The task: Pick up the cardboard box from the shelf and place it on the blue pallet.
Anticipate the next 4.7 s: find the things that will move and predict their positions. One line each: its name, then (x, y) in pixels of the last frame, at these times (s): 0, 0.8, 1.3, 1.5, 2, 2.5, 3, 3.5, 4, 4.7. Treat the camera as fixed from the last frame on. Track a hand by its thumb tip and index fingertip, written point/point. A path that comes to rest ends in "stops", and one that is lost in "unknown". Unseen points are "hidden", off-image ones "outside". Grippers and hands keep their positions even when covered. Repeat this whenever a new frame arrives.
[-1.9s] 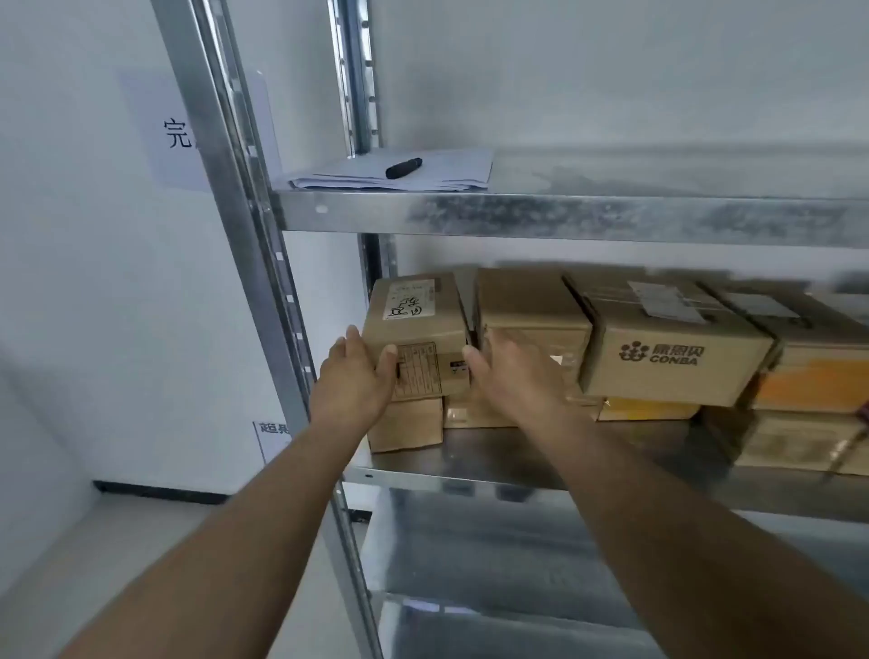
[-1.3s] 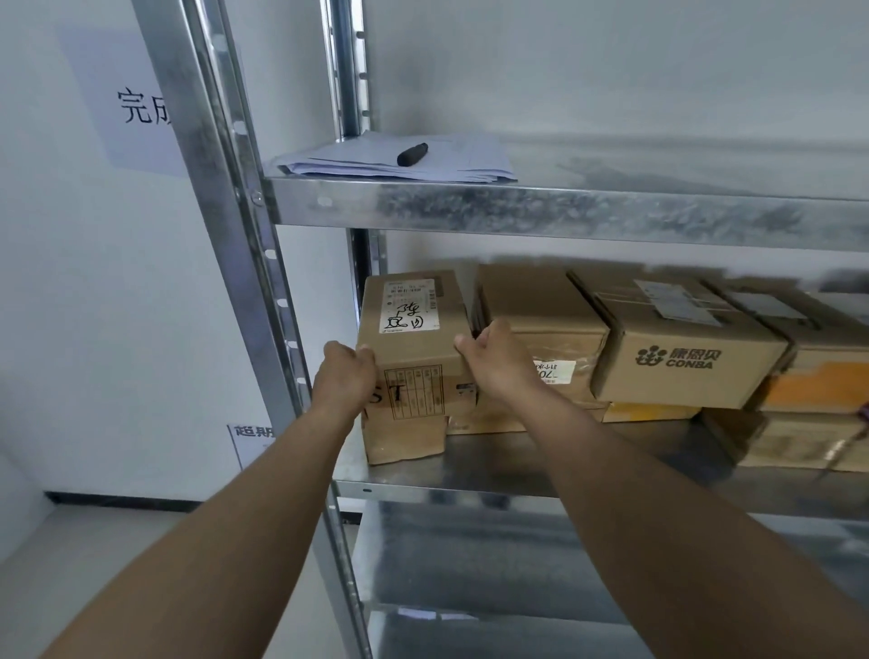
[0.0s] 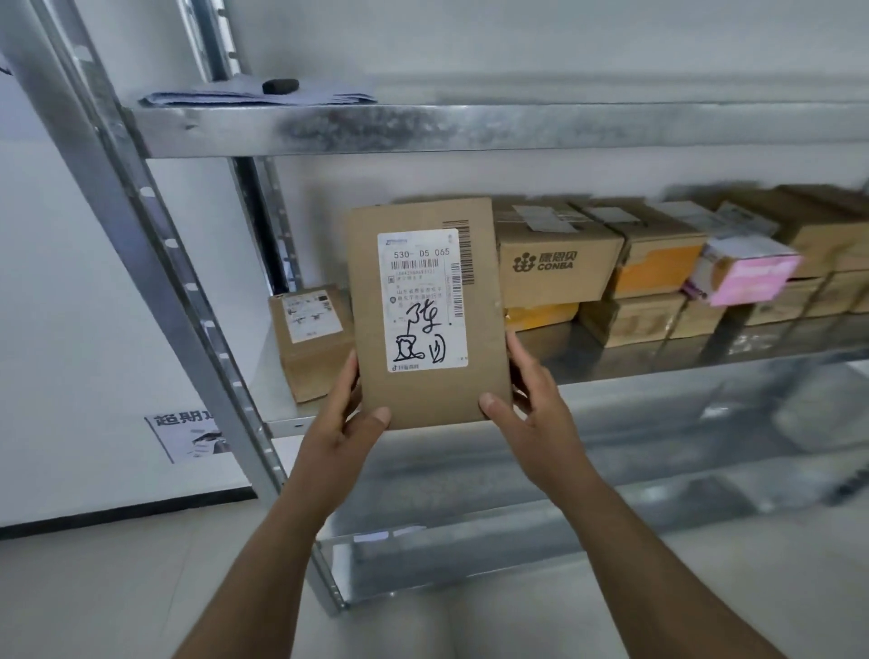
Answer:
cardboard box with handwritten label: (426, 312) outside outside outside outside outside outside outside outside outside
left hand: (383, 410)/(360, 342) outside outside outside outside outside outside outside outside outside
right hand: (482, 394)/(509, 328) outside outside outside outside outside outside outside outside outside

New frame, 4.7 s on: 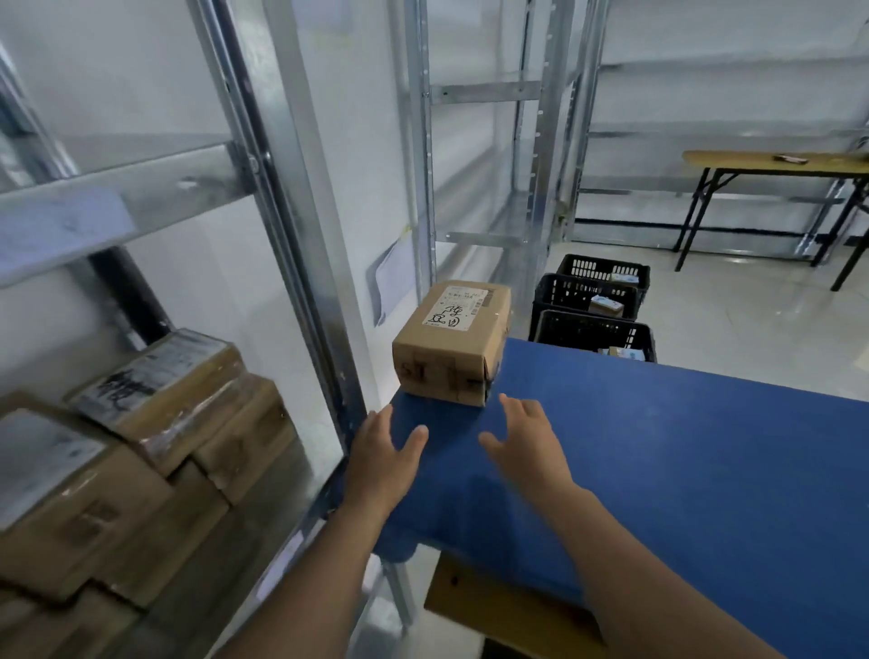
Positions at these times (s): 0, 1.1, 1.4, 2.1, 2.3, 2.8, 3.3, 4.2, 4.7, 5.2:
left hand: (420, 422)/(394, 399) outside unknown
right hand: (482, 428)/(501, 394) outside unknown

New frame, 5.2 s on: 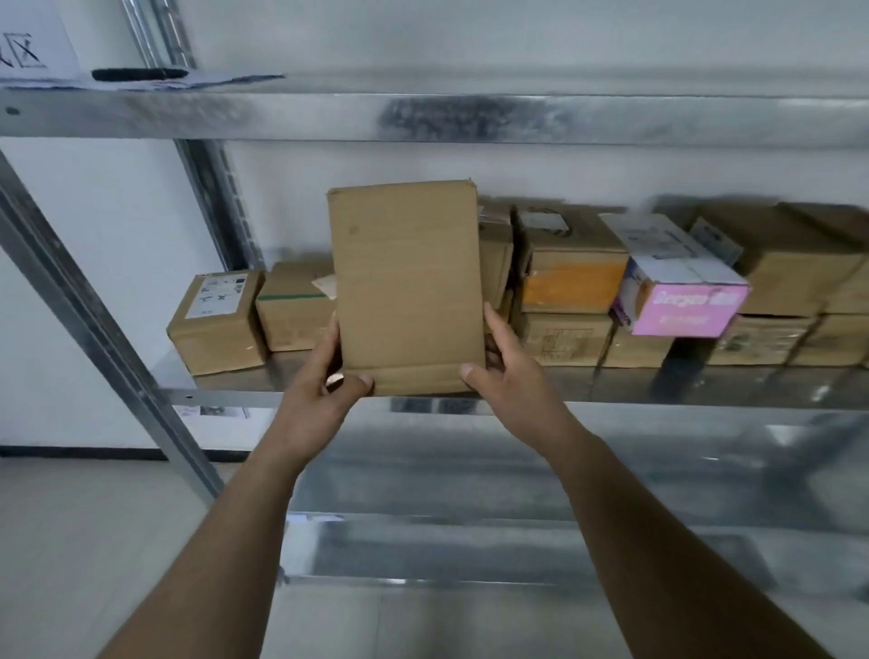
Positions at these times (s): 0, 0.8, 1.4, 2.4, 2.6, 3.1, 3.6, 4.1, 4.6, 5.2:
plain cardboard box with small 705 sticker: (407, 288) (846, 361) outside outside outside outside outside outside outside outside
left hand: (365, 374)/(345, 305) (754, 439)/(751, 349) outside outside outside outside outside outside outside outside
right hand: (462, 361)/(485, 298) outside outside outside outside outside outside outside outside outside

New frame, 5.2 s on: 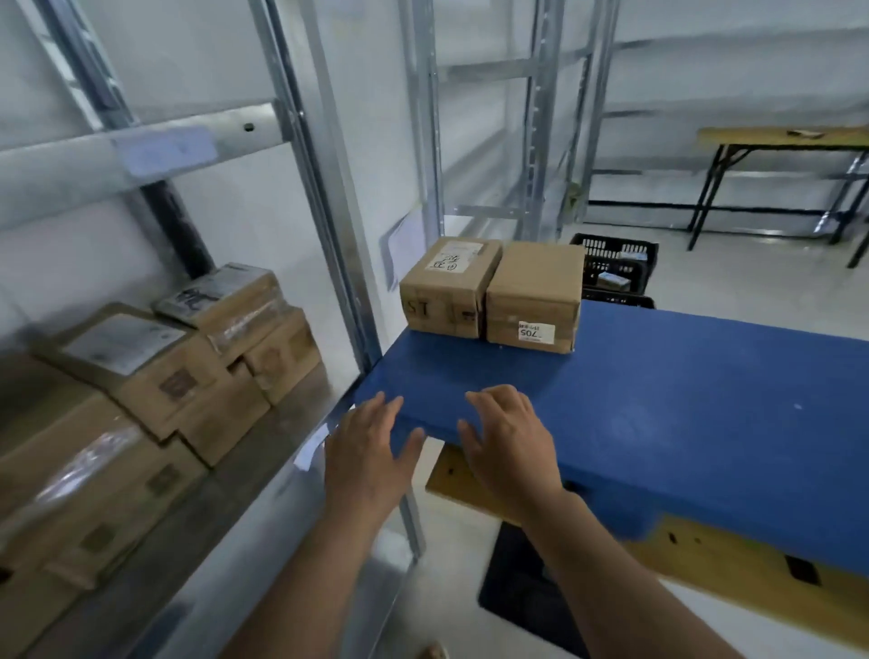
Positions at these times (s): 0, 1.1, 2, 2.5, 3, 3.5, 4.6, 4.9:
left hand: (418, 423)/(396, 386) outside unknown
right hand: (460, 411)/(466, 383) outside unknown

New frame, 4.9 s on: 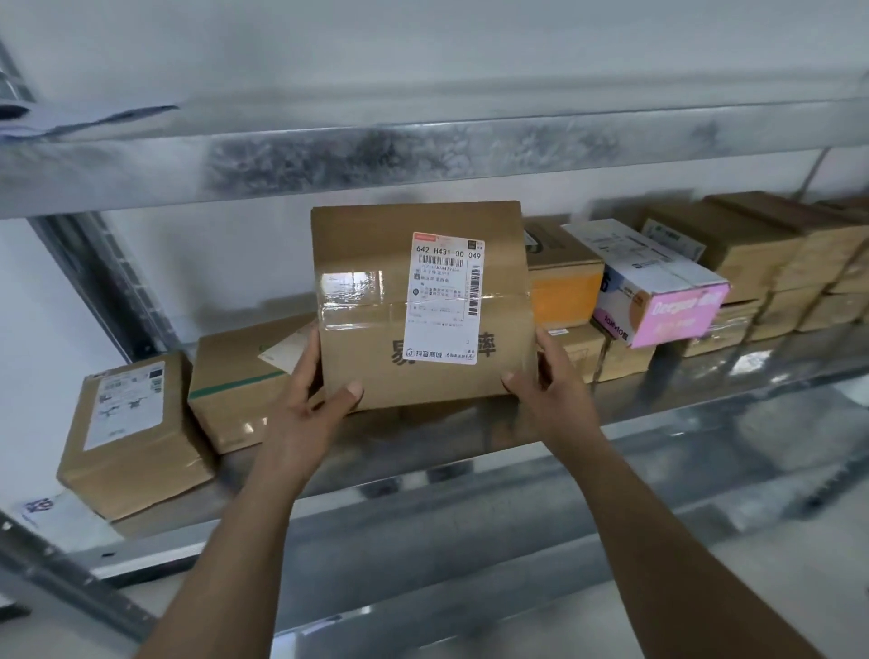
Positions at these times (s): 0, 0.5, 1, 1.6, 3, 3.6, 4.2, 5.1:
CONBA cardboard box: (424, 304) (563, 326) (831, 350) outside outside outside outside outside
left hand: (356, 383)/(317, 322) (486, 413)/(448, 338) (751, 426)/(729, 343) outside outside outside outside outside
right hand: (504, 372)/(526, 321) (662, 418)/(706, 363) outside outside outside outside outside outside

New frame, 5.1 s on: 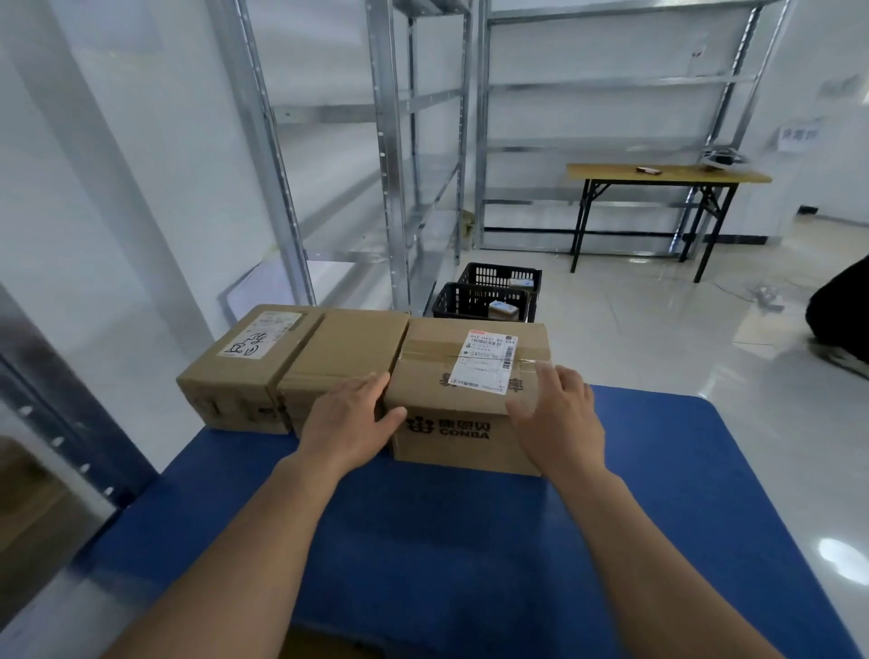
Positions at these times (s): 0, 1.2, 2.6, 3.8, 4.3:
left hand: (403, 401)/(384, 361) outside unknown
right hand: (519, 396)/(535, 365) outside unknown

